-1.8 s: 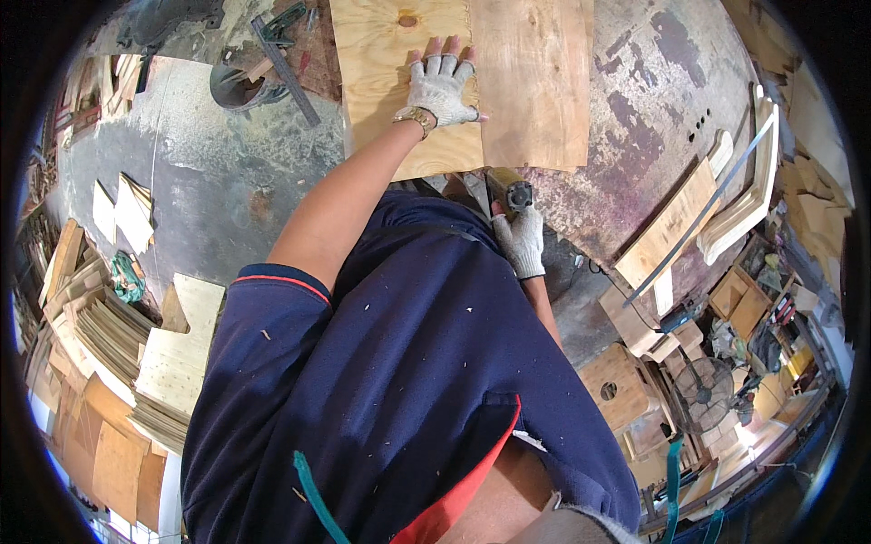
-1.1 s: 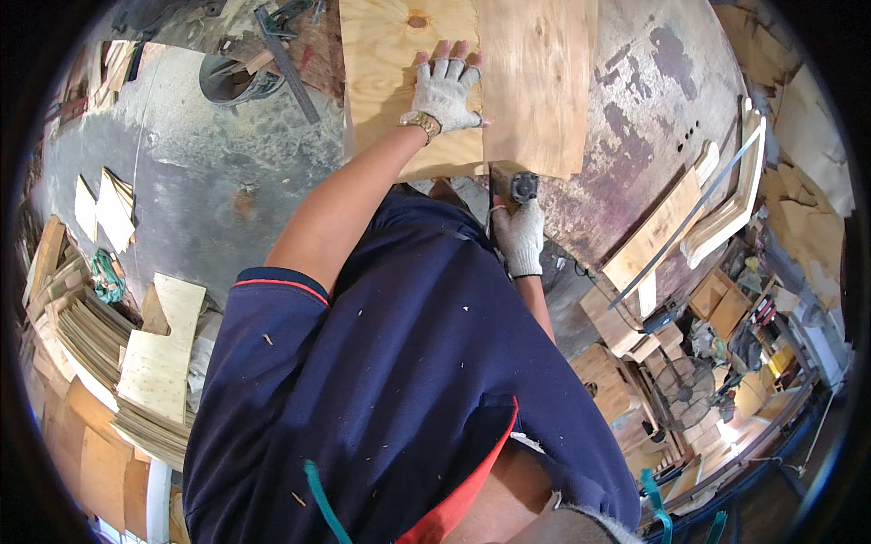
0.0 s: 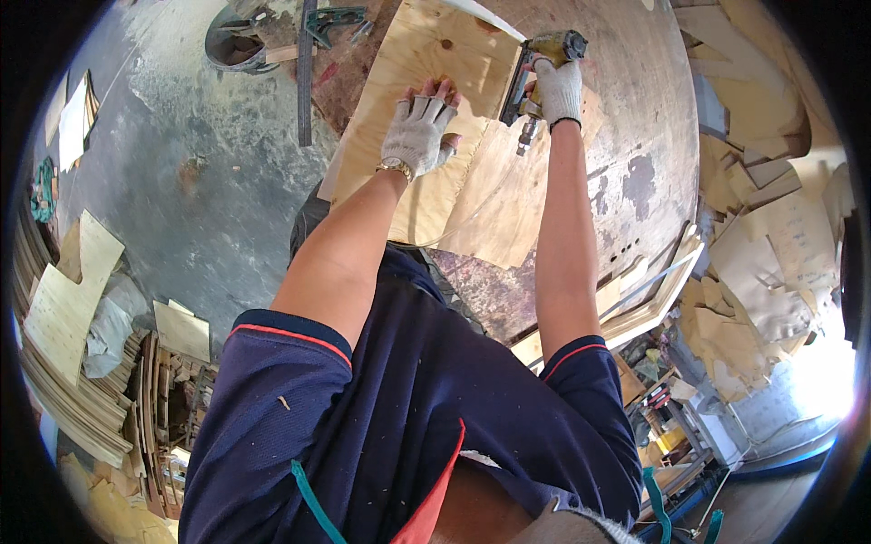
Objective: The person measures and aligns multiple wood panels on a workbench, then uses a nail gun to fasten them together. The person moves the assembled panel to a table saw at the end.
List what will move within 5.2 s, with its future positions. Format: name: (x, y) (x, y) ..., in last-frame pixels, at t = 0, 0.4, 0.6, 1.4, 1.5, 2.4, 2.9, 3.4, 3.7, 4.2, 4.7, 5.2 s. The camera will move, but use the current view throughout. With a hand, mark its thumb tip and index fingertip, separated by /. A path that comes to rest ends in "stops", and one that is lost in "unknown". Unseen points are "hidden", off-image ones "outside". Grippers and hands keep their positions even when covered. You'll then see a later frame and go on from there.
yellow pneumatic nail gun: (544, 61) (540, 69) (537, 82) (520, 116) (519, 122) (501, 166) (488, 191) (476, 216) (470, 229) (459, 247) (453, 264) (525, 282)
right hand: (534, 56)/(540, 54) (533, 71)/(537, 64) (528, 84)/(531, 77) (510, 124)/(515, 120) (508, 130)/(515, 125) (488, 176)/(497, 169) (473, 203)/(482, 196) (462, 228)/(472, 218) (455, 240)/(465, 230) (446, 260)/(456, 247) (439, 272)/(446, 264) (508, 287)/(525, 285)

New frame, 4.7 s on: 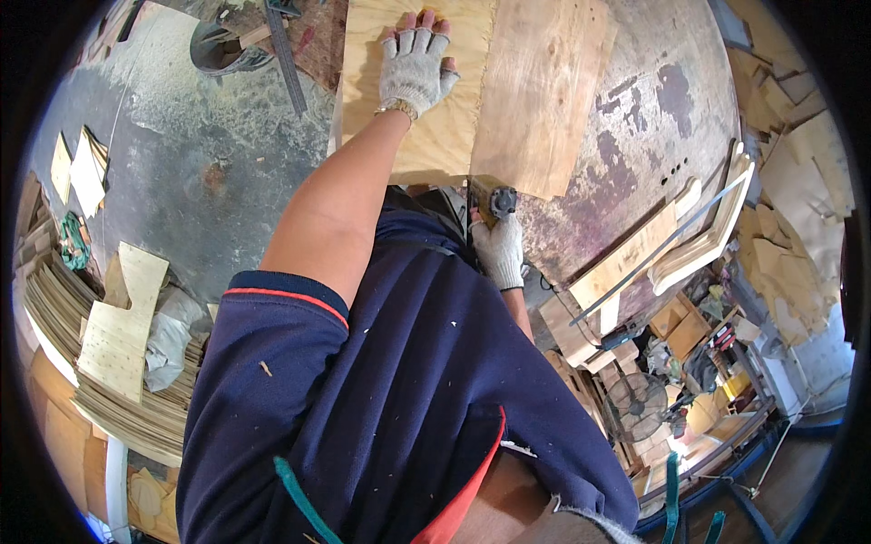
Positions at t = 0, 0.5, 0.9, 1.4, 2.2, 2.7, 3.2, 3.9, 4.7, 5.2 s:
yellow pneumatic nail gun: (490, 203) (573, 214) (596, 212) hidden hidden hidden hidden hidden hidden hidden
two-tone knotty plywood panel: (476, 78) (478, 73) (479, 67) (465, 65) (199, 73) (88, 191) (38, 280) hidden hidden hidden
white and brown plywood panel: hidden outside outside outside (100, 143) (62, 235) (67, 349) hidden hidden hidden
left hand: (450, 60)/(445, 24) (438, 68)/(429, 30) (347, 115)/(331, 112) (360, 134)/(337, 152) (183, 264)/(185, 262) (128, 283)/(135, 269) (109, 307)/(112, 295) (41, 256)/(46, 243) unknown
right hand: (475, 213)/(483, 204) (555, 221)/(573, 217) (563, 166)/(580, 169) (579, 111)/(557, 106) (418, 20)/(396, 12) (113, 86)/(122, 87) unknown

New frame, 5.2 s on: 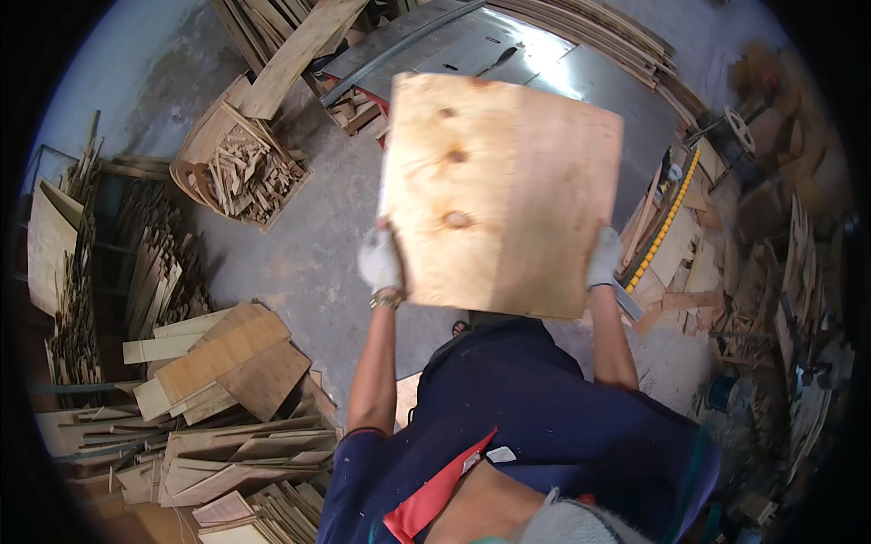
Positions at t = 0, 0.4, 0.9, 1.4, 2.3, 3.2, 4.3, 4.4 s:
two-tone knotty plywood panel: (504, 194) (595, 197) (609, 218) (596, 194) stops
left hand: (383, 222)/(387, 235) (513, 169)/(499, 162) (496, 184)/(491, 185) (407, 154)/(411, 138) (400, 91)/(409, 75) stops
right hand: (603, 224)/(594, 228) (643, 251)/(654, 266) (619, 288)/(629, 306) (488, 212)/(491, 213) (421, 172)/(416, 166) (423, 185)/(419, 183) (426, 179)/(422, 179) (426, 177)/(423, 178)

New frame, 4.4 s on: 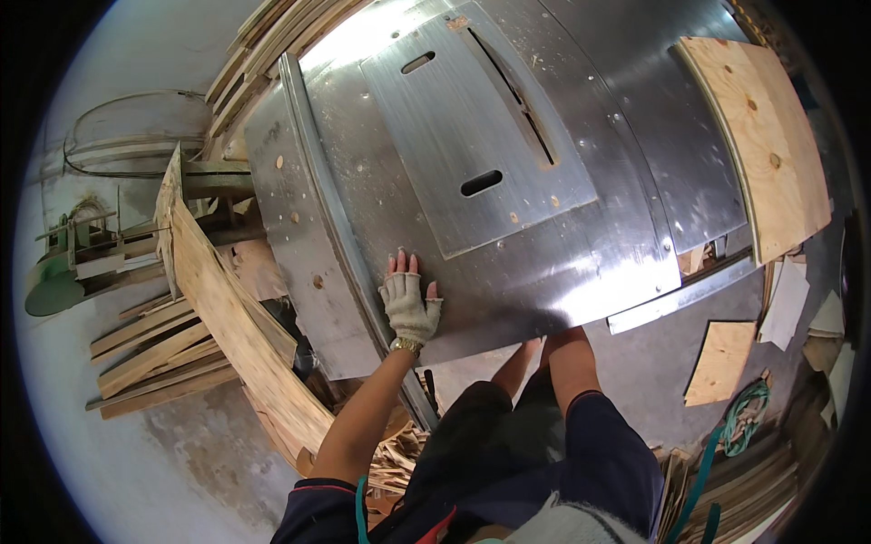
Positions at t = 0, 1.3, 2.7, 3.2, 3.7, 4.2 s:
two-tone knotty plywood panel: (766, 141) (771, 145) (617, 317) (569, 364) (522, 307) (506, 285)
left hand: (432, 282)/(411, 253) (545, 343)/(532, 321) (464, 348)/(467, 341) (496, 416)/(499, 409) (462, 379)/(467, 377) (545, 369)/(512, 346)
right hand: (564, 276)/(553, 275) (742, 225)/(736, 225) (730, 346)/(709, 336) (667, 402)/(681, 377) (643, 355)/(655, 318) (618, 335)/(631, 297)

